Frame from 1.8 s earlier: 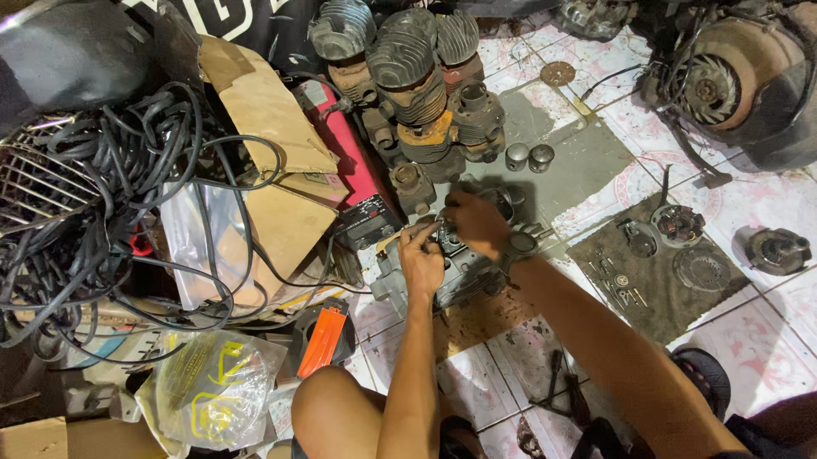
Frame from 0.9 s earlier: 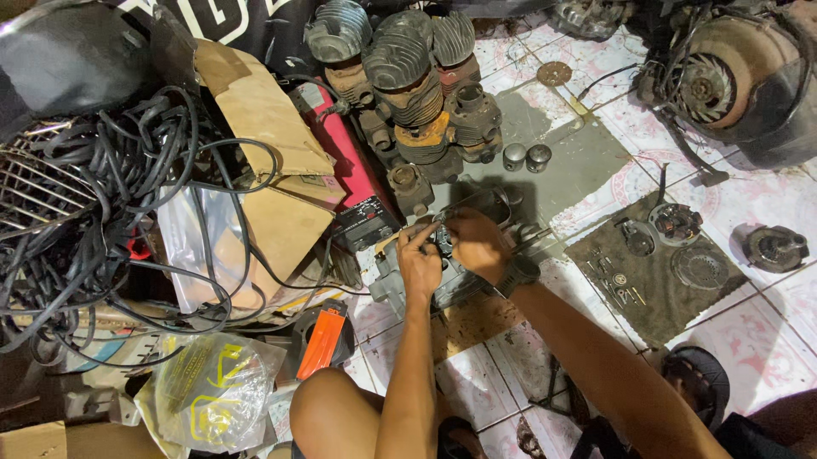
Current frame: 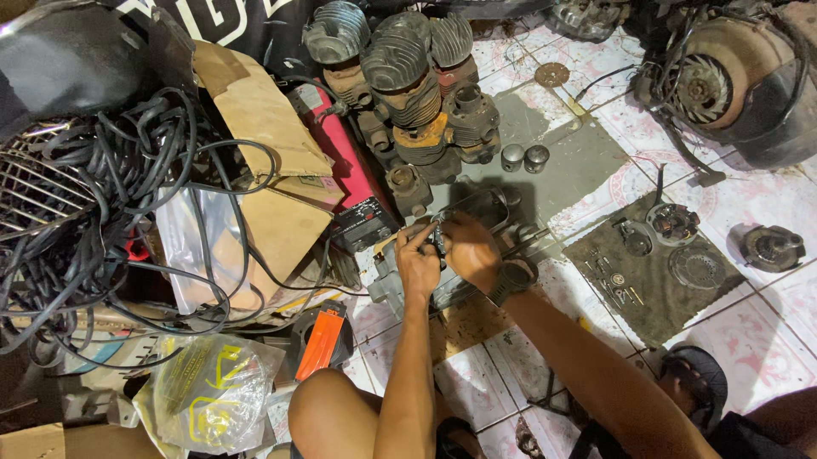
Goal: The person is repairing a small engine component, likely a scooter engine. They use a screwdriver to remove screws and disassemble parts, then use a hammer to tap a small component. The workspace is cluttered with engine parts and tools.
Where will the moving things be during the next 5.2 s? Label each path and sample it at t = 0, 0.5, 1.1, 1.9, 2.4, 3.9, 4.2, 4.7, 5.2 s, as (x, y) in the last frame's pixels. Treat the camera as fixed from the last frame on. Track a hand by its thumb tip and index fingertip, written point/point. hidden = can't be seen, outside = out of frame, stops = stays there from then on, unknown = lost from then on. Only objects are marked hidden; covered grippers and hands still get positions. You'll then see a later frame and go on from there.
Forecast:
metal wrench: (453, 258) (451, 258) (463, 231) (456, 253) stops
right hand: (436, 239)/(433, 238) (434, 240)/(435, 234) (450, 216)/(440, 219) (446, 231)/(443, 234) (443, 236)/(444, 243) (439, 239)/(437, 244) (446, 229)/(447, 235) (448, 241)/(449, 244) (447, 232)/(445, 237)

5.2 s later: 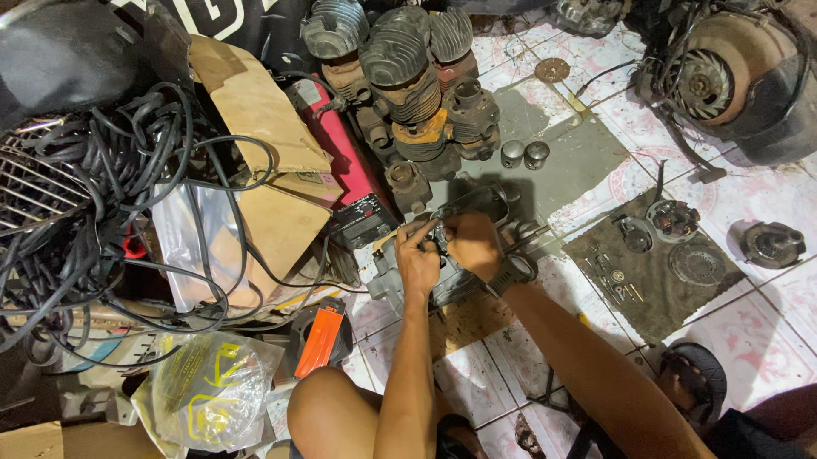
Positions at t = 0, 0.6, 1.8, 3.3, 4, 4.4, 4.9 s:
metal wrench: (456, 254) (457, 249) (459, 251) (454, 254) (465, 231) (463, 240) (458, 249)

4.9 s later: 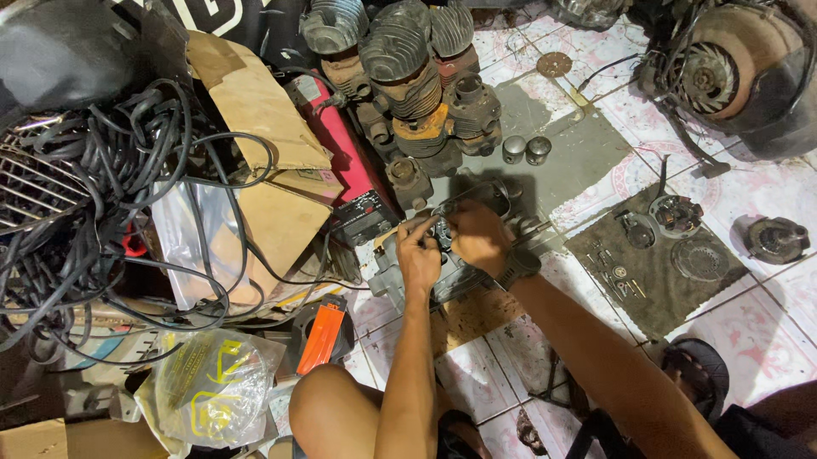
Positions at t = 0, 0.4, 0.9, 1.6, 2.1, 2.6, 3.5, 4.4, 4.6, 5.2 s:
metal wrench: (460, 246) (453, 255) (460, 246) (457, 248) (464, 225) (467, 224) (459, 249) (457, 250) (459, 248) (464, 239)
right hand: (453, 225)/(449, 227) (448, 245)/(454, 251) (455, 224)/(464, 240) (448, 226)/(453, 237) (453, 209)/(443, 211) (450, 207)/(446, 205) (449, 232)/(446, 233) (451, 225)/(453, 235) (448, 226)/(456, 233) (458, 220)/(454, 222)

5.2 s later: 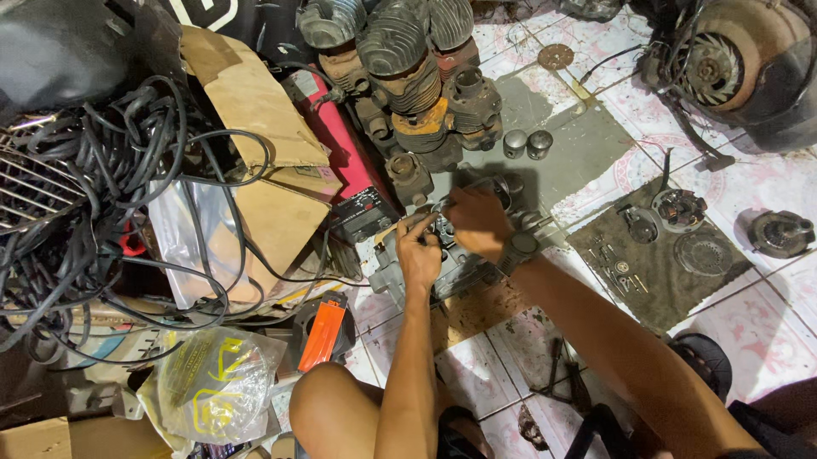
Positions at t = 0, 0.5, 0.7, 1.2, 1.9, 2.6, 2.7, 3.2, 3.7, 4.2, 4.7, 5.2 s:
metal wrench: (463, 235) (458, 240) (461, 238) (466, 229) (468, 213) (460, 236) (461, 237) (457, 242) (463, 224) (467, 213) (462, 234) (462, 243)
right hand: (456, 216)/(453, 218) (449, 222)/(449, 224) (455, 221)/(452, 221) (447, 207)/(449, 207) (448, 195)/(446, 192) (448, 218)/(443, 218) (449, 220)/(443, 220) (447, 225)/(449, 229) (447, 205)/(444, 205) (439, 207)/(434, 206) (453, 217)/(450, 217) (448, 219)/(446, 219)

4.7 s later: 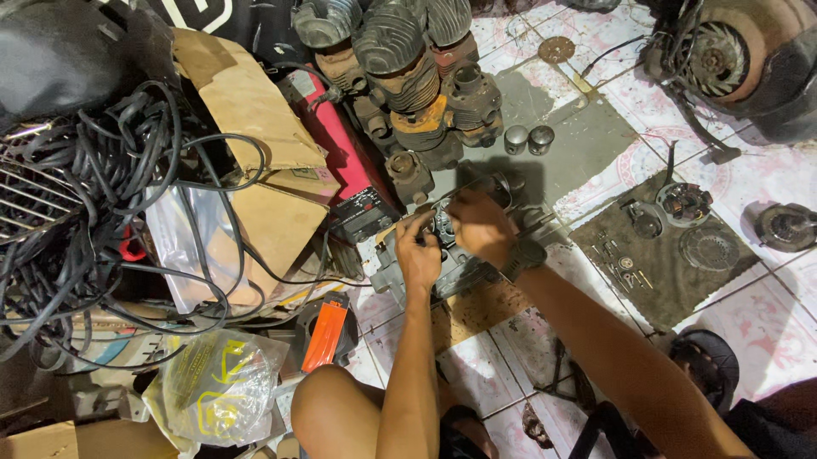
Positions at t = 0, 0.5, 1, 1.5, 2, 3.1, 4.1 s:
metal wrench: (463, 235) (462, 244) (459, 245) (456, 250) (465, 230) (464, 233) (455, 255)

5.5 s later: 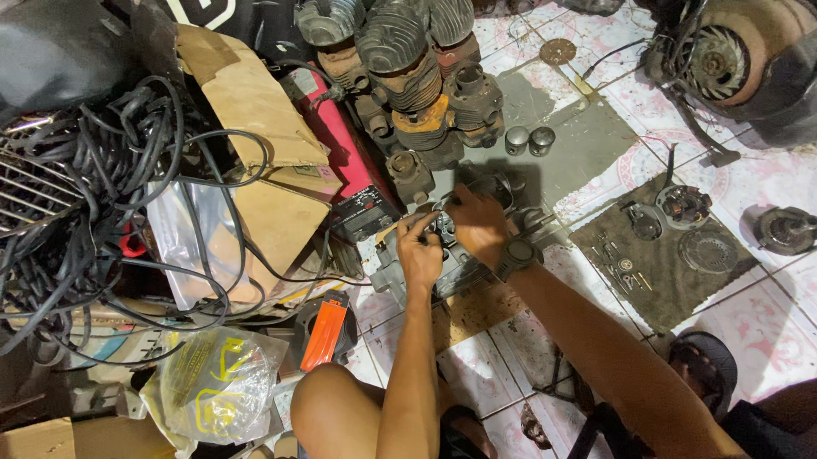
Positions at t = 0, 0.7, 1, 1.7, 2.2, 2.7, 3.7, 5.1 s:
metal wrench: (462, 238) (468, 213) (465, 232) (459, 248) (458, 251) (463, 244) (468, 221) (453, 256)

